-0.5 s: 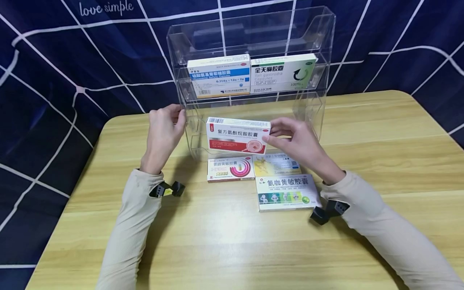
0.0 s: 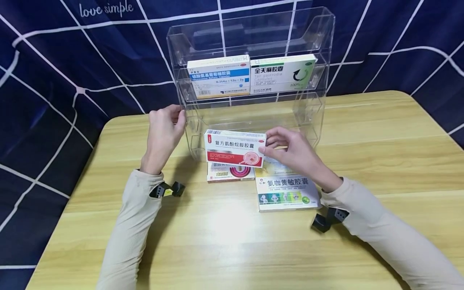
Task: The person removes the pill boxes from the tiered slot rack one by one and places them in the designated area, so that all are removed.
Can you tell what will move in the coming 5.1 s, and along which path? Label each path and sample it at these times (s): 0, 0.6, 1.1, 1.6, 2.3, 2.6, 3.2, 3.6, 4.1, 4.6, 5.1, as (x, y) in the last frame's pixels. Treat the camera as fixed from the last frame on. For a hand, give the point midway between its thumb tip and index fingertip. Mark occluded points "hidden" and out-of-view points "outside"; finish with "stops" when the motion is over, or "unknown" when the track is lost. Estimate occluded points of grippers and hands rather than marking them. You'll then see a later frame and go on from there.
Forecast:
red and white pill box: (235, 149) (229, 169) (223, 187) (226, 198) (226, 198) stops
right hand: (270, 145) (263, 162) (254, 175) (254, 181) (241, 203) (243, 201) (243, 201) (247, 182) (268, 141) (301, 79) (309, 61)

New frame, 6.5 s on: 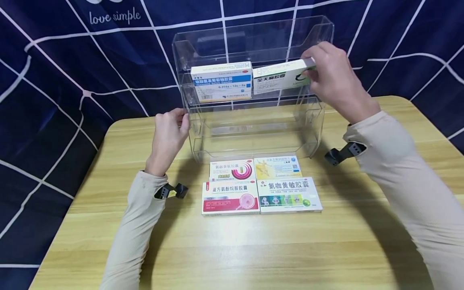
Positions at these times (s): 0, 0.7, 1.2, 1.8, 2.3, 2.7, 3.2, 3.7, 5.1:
green and white pill box with circular arrow: (284, 77) (294, 75) (283, 114) (286, 154) (289, 172) (292, 191) (296, 224) (298, 234) (293, 231)
right hand: (315, 64) (337, 61) (318, 106) (316, 147) (319, 165) (323, 183) (325, 210) (325, 217) (296, 242)

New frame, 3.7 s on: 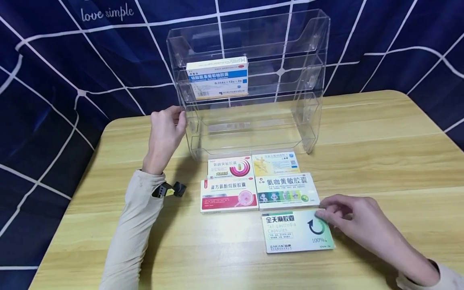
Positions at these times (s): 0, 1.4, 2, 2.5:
right hand: (325, 212) (297, 238) (273, 89) unknown

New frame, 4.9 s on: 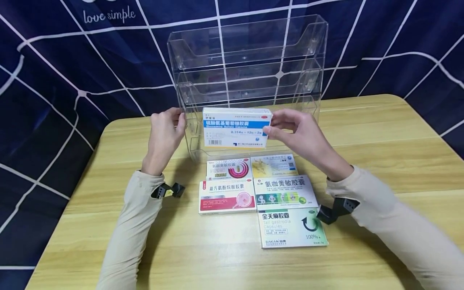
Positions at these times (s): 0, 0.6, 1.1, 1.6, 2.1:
blue and white pill box: (236, 129) (234, 163) (229, 200) (227, 233) hidden
right hand: (273, 125) (270, 157) (263, 191) (258, 216) unknown

